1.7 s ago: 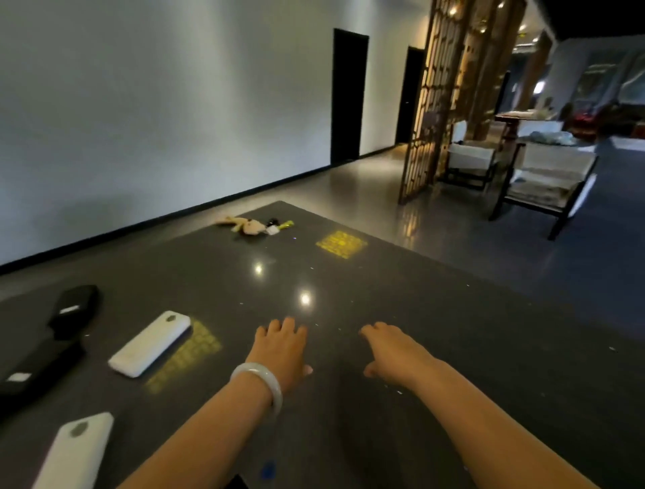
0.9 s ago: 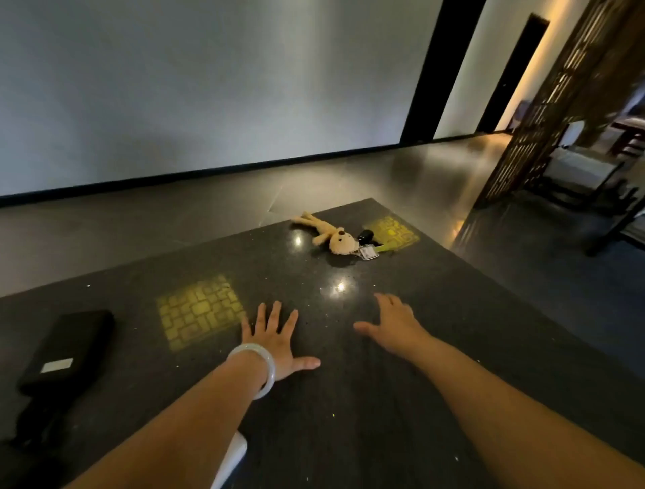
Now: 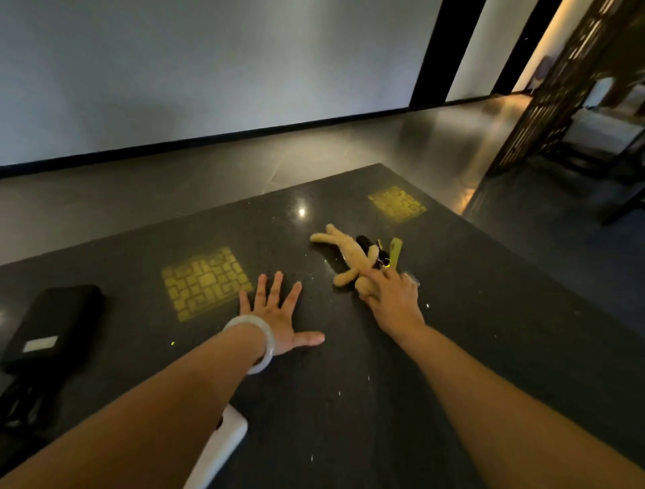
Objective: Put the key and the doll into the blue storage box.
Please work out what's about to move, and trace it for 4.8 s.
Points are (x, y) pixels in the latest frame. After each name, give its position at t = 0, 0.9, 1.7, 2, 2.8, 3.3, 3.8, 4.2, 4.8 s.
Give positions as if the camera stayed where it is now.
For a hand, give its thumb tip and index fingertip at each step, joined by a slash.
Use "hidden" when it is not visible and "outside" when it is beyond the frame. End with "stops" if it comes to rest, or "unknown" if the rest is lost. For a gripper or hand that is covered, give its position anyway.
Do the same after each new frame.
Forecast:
tan teddy bear keychain with keys: (359, 261) outside outside hidden hidden hidden hidden hidden hidden
left hand: (321, 334)/(297, 279) outside unknown
right hand: (363, 293)/(362, 267) outside unknown

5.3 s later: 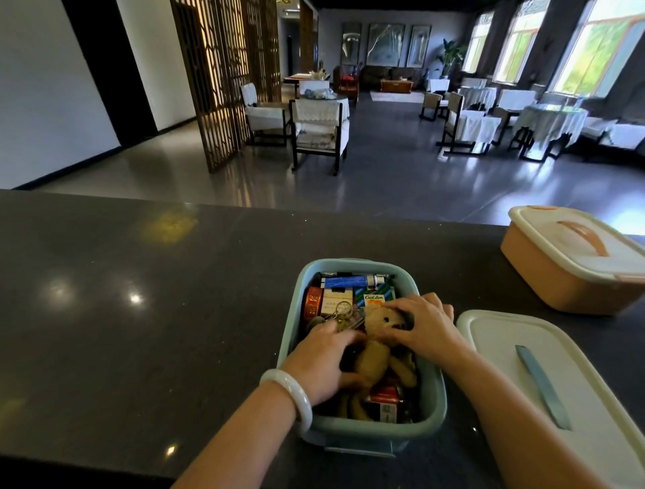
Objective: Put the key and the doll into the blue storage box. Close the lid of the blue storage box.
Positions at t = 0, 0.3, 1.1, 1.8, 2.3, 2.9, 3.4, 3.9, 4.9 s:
cream lid with blue handle: (544, 387) (544, 387) (544, 387) (544, 387) (540, 392) (546, 335) (387, 319) (357, 333) (356, 332)
left hand: (369, 376)/(372, 336) (365, 378)/(371, 334) (373, 365)/(376, 331) (527, 374)/(509, 351) (508, 389)/(468, 374) (513, 334)/(464, 295) (335, 307)/(308, 286) (296, 323)/(285, 306) (341, 337)/(331, 301)
right hand: (377, 325)/(381, 299) (371, 326)/(381, 301) (391, 326)/(395, 299) (567, 359)/(568, 334) (598, 405)/(602, 383) (605, 348)/(611, 331) (436, 322)/(443, 307) (420, 341)/(412, 330) (347, 465)/(357, 353)

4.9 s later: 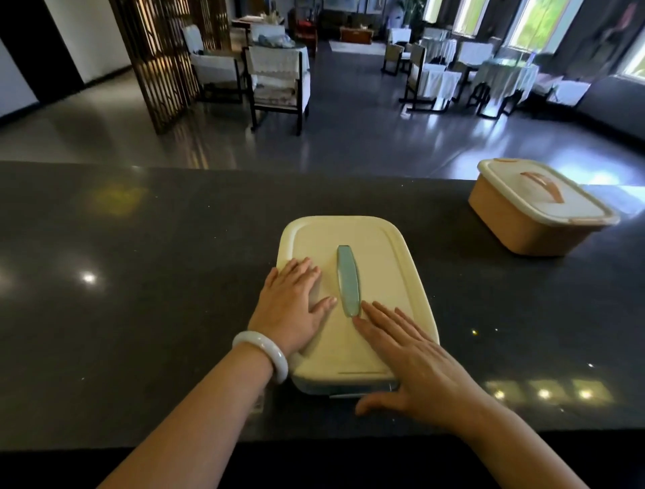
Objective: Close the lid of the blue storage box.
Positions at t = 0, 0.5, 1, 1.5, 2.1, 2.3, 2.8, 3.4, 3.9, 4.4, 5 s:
blue storage box: (343, 388) (343, 388) (343, 388) hidden hidden hidden (358, 335) (376, 297) (370, 251) (357, 215) (370, 208)
cream lid with blue handle: (350, 287) (348, 289) (350, 285) (346, 296) (342, 296) (342, 296) (351, 260) (379, 235) (367, 198) (356, 170) (358, 165)
left hand: (333, 294)/(319, 260) (342, 302)/(320, 261) (351, 265)/(333, 239) (353, 250)/(341, 222) (353, 251)/(342, 224) (353, 251)/(341, 227) (352, 239)/(334, 222) (359, 249)/(347, 221) (355, 203)/(342, 188) (343, 171)/(335, 160) (362, 188)/(347, 172)
right hand: (356, 409)/(354, 307) (358, 393)/(356, 313) (373, 341)/(359, 308) (348, 221)/(355, 209) (346, 221)/(340, 218) (344, 219)/(340, 217) (416, 218)/(416, 231) (430, 244)/(427, 229) (421, 194)/(410, 194) (398, 169)/(394, 164) (409, 191)/(410, 172)

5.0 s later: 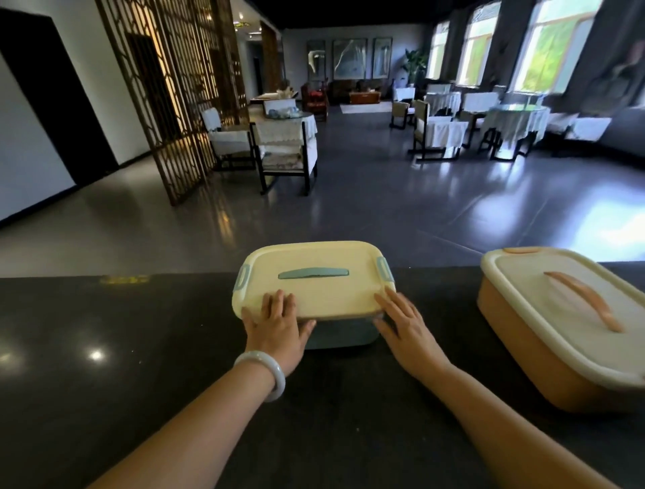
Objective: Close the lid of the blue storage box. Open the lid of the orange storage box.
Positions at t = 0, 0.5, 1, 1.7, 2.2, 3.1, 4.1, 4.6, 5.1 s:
blue storage box: (333, 333) (309, 326) stops
orange storage box: (549, 363) (549, 363) (572, 380) (542, 483) outside outside outside outside outside
cream lid with orange handle: (579, 305) (579, 305) (583, 306) (547, 373) outside outside outside outside outside
left hand: (310, 319)/(294, 292) (517, 377)/(492, 344) (579, 336)/(514, 295) (492, 396)/(465, 351) outside/(212, 467) outside outside outside outside
right hand: (376, 321)/(377, 290) (634, 388)/(638, 372) outside outside outside outside outside outside outside

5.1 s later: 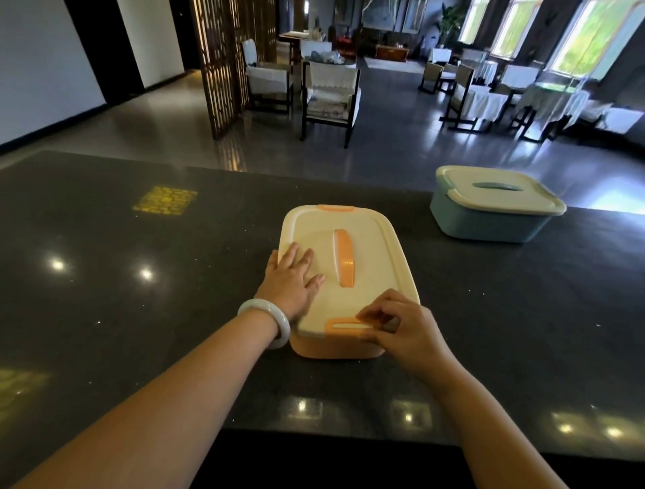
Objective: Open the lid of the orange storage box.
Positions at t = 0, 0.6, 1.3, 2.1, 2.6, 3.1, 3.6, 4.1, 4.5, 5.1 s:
cream lid with orange handle: (345, 262) (345, 262) (345, 262) (345, 262) (345, 262) (345, 262) (341, 303) (485, 281) (517, 330) (500, 344)
left hand: (322, 274)/(309, 247) (324, 275)/(311, 248) (312, 319)/(300, 284) (326, 280)/(315, 246) (326, 280)/(315, 246) (316, 269)/(297, 234) (302, 297)/(267, 255) (446, 273)/(406, 225) (484, 330)/(445, 289) (465, 344)/(432, 306)
right hand: (358, 336)/(357, 316) (356, 342)/(358, 322) (353, 338)/(355, 303) (329, 233)/(325, 236) (328, 234)/(330, 224) (382, 302)/(410, 271) (385, 307)/(404, 283) (529, 291)/(540, 268) (552, 338)/(558, 317) (524, 350)/(549, 328)

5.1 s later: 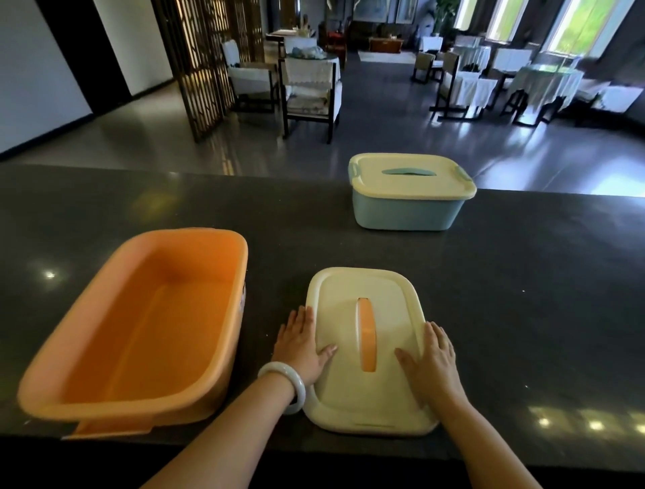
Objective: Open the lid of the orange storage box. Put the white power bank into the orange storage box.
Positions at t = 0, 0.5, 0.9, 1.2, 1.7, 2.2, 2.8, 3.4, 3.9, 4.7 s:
cream lid with orange handle: (367, 340) (353, 333) (353, 333) hidden hidden hidden hidden hidden hidden hidden
left hand: (334, 341)/(308, 301) (288, 304)/(285, 278) (81, 305)/(83, 284) outside outside outside outside outside outside outside
right hand: (397, 345)/(432, 320) (329, 294)/(345, 264) (149, 293)/(159, 251) outside outside outside outside outside outside outside

